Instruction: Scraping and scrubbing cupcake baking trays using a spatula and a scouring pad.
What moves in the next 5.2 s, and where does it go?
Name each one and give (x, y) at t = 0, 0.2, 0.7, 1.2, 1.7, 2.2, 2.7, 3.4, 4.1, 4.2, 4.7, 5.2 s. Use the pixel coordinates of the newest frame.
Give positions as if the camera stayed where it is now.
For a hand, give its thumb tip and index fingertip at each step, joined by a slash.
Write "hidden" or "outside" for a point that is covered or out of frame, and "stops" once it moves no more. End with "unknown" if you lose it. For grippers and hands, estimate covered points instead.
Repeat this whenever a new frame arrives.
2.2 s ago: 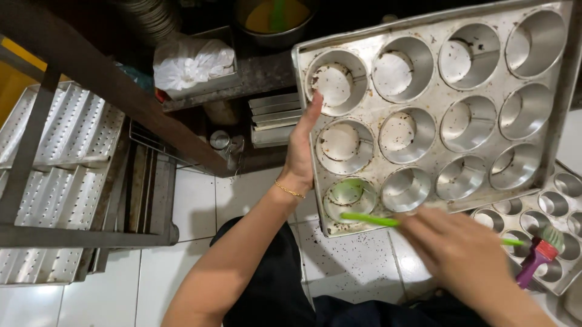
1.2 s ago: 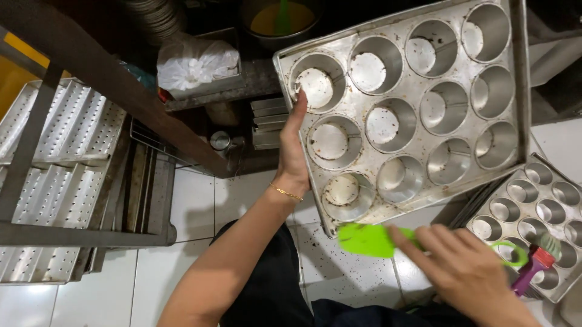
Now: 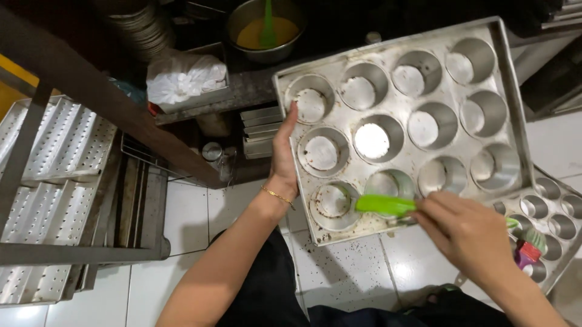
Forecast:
silver twelve-cup cupcake tray: (403, 132) (402, 134) (378, 116) (379, 110) (404, 124) (414, 128) (423, 129) (428, 133) (403, 134) (407, 142) (403, 146) (397, 144)
lime green spatula with ring handle: (418, 209) (418, 222) (416, 220) (419, 219) (425, 222) (386, 215) (380, 224) (395, 224) (457, 192) (455, 180) (492, 202) (472, 216)
left hand: (291, 107)/(325, 107) (292, 110)/(322, 106) (277, 110)/(309, 101) (284, 119)/(315, 104) (293, 117)/(322, 105) (301, 118)/(335, 111) (306, 123)/(338, 113) (305, 127)/(327, 112) (286, 112)/(319, 110) (293, 116)/(324, 113) stops
right hand: (412, 216)/(421, 209) (411, 231)/(424, 222) (416, 230)/(425, 214) (420, 228)/(435, 223) (445, 235)/(423, 214) (386, 226)/(391, 208) (394, 235)/(377, 215) (407, 234)/(389, 215) (455, 199)/(458, 187) (453, 187)/(458, 178) (485, 216)/(491, 201) (464, 224)/(475, 213)

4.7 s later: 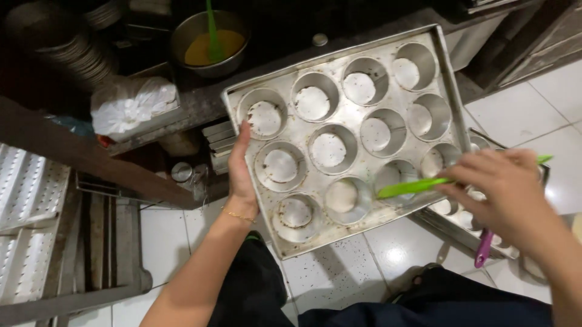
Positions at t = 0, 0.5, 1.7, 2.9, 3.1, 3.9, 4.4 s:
silver twelve-cup cupcake tray: (355, 141) (348, 140) (349, 151) (350, 167) (352, 170) (351, 107) (310, 99)
lime green spatula with ring handle: (441, 183) (427, 199) (503, 161) (514, 157) (495, 165) (434, 193) (374, 213)
left hand: (242, 125)/(274, 118) (239, 124)/(276, 118) (236, 134)/(271, 125) (244, 132)/(276, 126) (246, 124)/(282, 119) (292, 130)/(319, 120) (252, 137)/(273, 118)
right hand: (437, 197)/(441, 182) (420, 207)/(429, 195) (483, 177)/(497, 170) (485, 176)/(483, 151) (472, 175)/(466, 180) (407, 189)/(413, 196) (379, 221)/(388, 212)

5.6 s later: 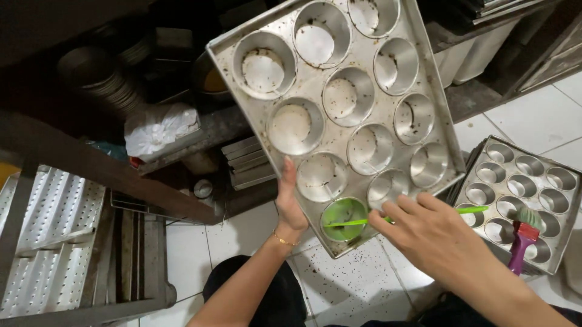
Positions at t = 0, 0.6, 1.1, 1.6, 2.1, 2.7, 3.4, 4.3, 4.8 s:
silver twelve-cup cupcake tray: (350, 118) (363, 131) (337, 126) (344, 135) (355, 206) (342, 225) (300, 188) (304, 180) (314, 205)
lime green spatula with ring handle: (382, 220) (369, 221) (381, 219) (401, 212) (462, 197) (440, 199) (399, 197) (347, 236) (311, 183)
left hand: (284, 164)/(302, 146) (303, 164)/(308, 139) (277, 155)/(299, 140) (293, 170)/(301, 155) (363, 246)/(354, 207) (345, 261)/(360, 231) (246, 184)/(272, 185) (279, 204)/(268, 180) (298, 198)/(299, 189)
right hand: (401, 231)/(374, 210) (386, 232)/(371, 219) (378, 229)/(382, 216) (403, 224)/(409, 212) (471, 206)/(476, 205) (459, 208)/(448, 197) (409, 212)/(397, 196) (369, 231)/(354, 216) unknown

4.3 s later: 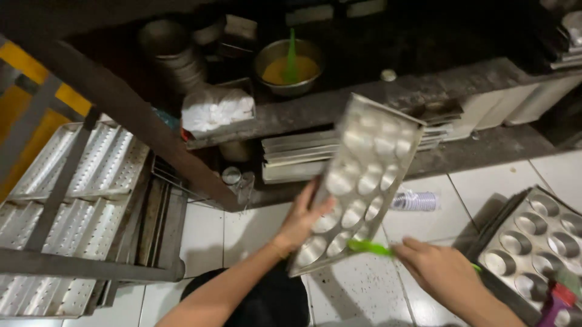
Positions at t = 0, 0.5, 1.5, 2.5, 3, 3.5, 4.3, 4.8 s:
silver twelve-cup cupcake tray: (359, 186) (359, 213) (337, 229) (420, 229) (424, 225) (418, 229) (422, 246) (414, 232)
lime green spatula with ring handle: (389, 252) (364, 196) (323, 108) stops
dark green scouring pad: (341, 159) (341, 159) (345, 169) (397, 154) (421, 153) (421, 167) (451, 160) (389, 176)
left hand: (331, 203)/(321, 177) (347, 201)/(344, 193) (315, 221)/(313, 226) (370, 207)/(384, 207) (373, 215)/(377, 196) (371, 228)/(371, 198) (380, 229)/(383, 209) (371, 218)/(379, 205)

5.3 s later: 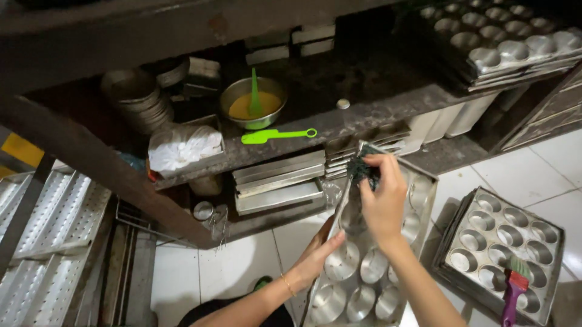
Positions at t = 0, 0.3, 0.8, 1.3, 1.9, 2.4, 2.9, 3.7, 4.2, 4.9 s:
silver twelve-cup cupcake tray: (373, 243) (365, 216) (370, 214) (368, 208) (363, 200) (348, 180) (344, 177) (336, 178) (341, 178) (344, 196)
dark green scouring pad: (362, 169) (328, 234) (347, 197) (335, 234) (332, 237) (318, 256) (315, 257) (341, 258) (383, 241) (352, 260)
left hand: (340, 233)/(341, 213) (319, 214)/(336, 209) (326, 216)/(338, 202) (316, 207)/(335, 204) (329, 212)/(327, 189) (303, 189)/(312, 179) (310, 193)/(308, 172) (285, 190)/(299, 180) (276, 190)/(303, 186) (288, 194)/(311, 191)
right hand: (365, 181)/(367, 164) (342, 250)/(336, 239) (353, 223)/(347, 199) (349, 245)/(345, 226) (342, 258)/(331, 230) (327, 266)/(324, 245) (333, 274)/(313, 251) (363, 281)/(342, 267) (389, 269)/(379, 252) (362, 271)/(347, 252)

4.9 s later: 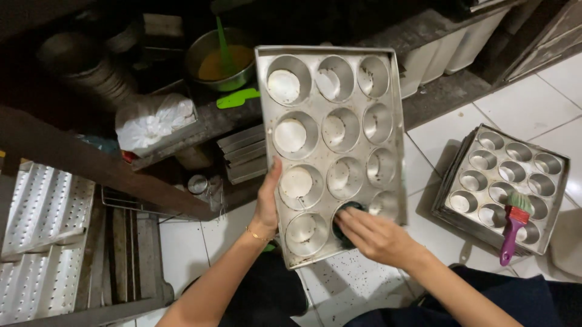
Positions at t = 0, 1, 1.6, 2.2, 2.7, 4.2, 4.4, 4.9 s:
silver twelve-cup cupcake tray: (335, 154) (356, 168) (366, 177) (365, 182) (361, 196) (329, 196) (329, 193) (339, 185)
dark green scouring pad: (347, 221) (368, 187) (383, 158) (384, 162) (396, 127) (412, 140) (410, 142) (390, 162)
left hand: (272, 158)/(299, 153) (296, 177)/(318, 170) (301, 183)/(324, 179) (312, 190)/(313, 165) (300, 190)/(322, 191) (264, 176)/(286, 184) (272, 182)/(282, 175) (276, 171)/(298, 176)
right hand: (359, 231)/(342, 214) (374, 208)/(363, 192) (390, 166)/(396, 152) (394, 191)/(379, 163) (405, 137)/(413, 120) (426, 164)/(414, 147) (413, 169)/(405, 147) (392, 180)/(390, 159)

